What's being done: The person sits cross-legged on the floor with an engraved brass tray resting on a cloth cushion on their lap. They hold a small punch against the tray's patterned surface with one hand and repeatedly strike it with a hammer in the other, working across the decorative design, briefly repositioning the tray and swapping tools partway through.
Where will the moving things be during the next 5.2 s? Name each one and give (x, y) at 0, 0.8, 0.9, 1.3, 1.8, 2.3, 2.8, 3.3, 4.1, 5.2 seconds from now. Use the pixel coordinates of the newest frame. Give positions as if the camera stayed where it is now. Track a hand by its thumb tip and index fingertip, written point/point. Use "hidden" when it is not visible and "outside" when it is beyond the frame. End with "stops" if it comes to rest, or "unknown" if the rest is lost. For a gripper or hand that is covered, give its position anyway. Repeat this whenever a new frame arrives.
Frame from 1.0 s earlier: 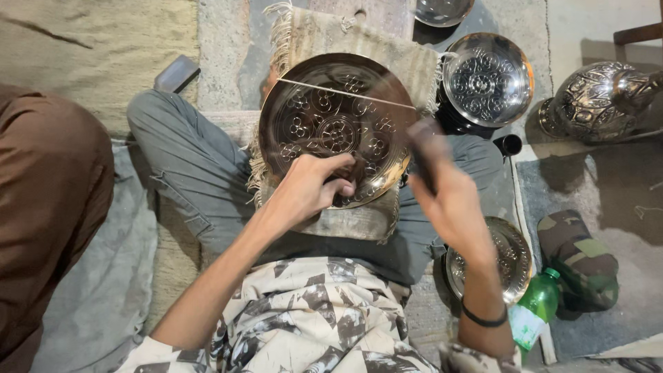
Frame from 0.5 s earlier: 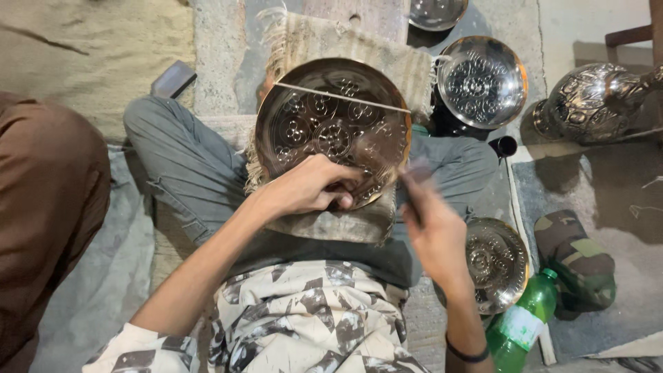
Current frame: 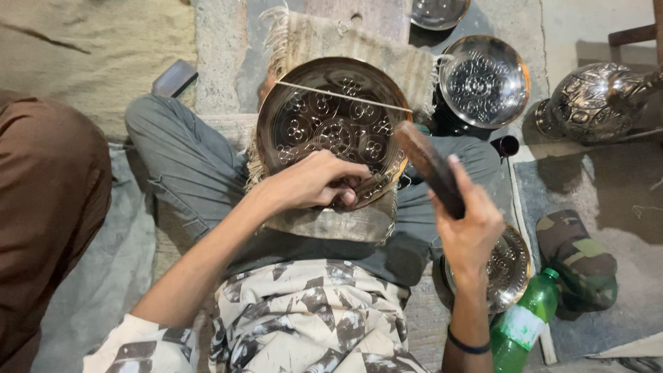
wooden mallet stick: (429, 169) (385, 170) (415, 140) (359, 143) (329, 105) (401, 134) (448, 115) (453, 170) (439, 135) (466, 163)
small metal punch: (352, 182) (339, 182) (343, 176) (325, 174) (308, 180) (265, 160) (272, 111) (355, 172) (360, 177) (361, 174)
left hand: (342, 195)/(369, 175) (338, 189)/(354, 170) (340, 189)/(349, 170) (333, 183)/(332, 163) (315, 183)/(315, 167) (286, 166)/(276, 161) (286, 134)/(281, 108) (351, 185)/(358, 165) (354, 189)/(363, 171) (353, 190)/(366, 170)
right hand: (430, 192)/(454, 157) (402, 199)/(399, 155) (414, 174)/(444, 125) (412, 167)/(382, 128) (387, 127)/(343, 81) (401, 160)/(417, 129) (414, 159)/(436, 143) (418, 188)/(433, 169) (427, 171)/(456, 123) (436, 181)/(469, 154)

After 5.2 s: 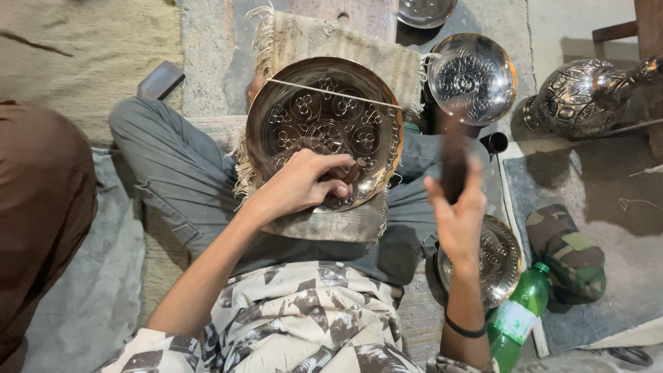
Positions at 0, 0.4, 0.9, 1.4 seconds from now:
wooden mallet stick: (454, 161) (423, 146) (339, 147) (411, 96)
small metal punch: (351, 174) (344, 176) (312, 178) (337, 172)
left hand: (343, 190)/(356, 170) (338, 189)/(345, 172) (324, 184)/(316, 172) (333, 185)/(338, 164)
right hand: (425, 179)/(456, 152) (409, 168)/(427, 122) (405, 156)/(346, 121) (405, 143)/(429, 85)

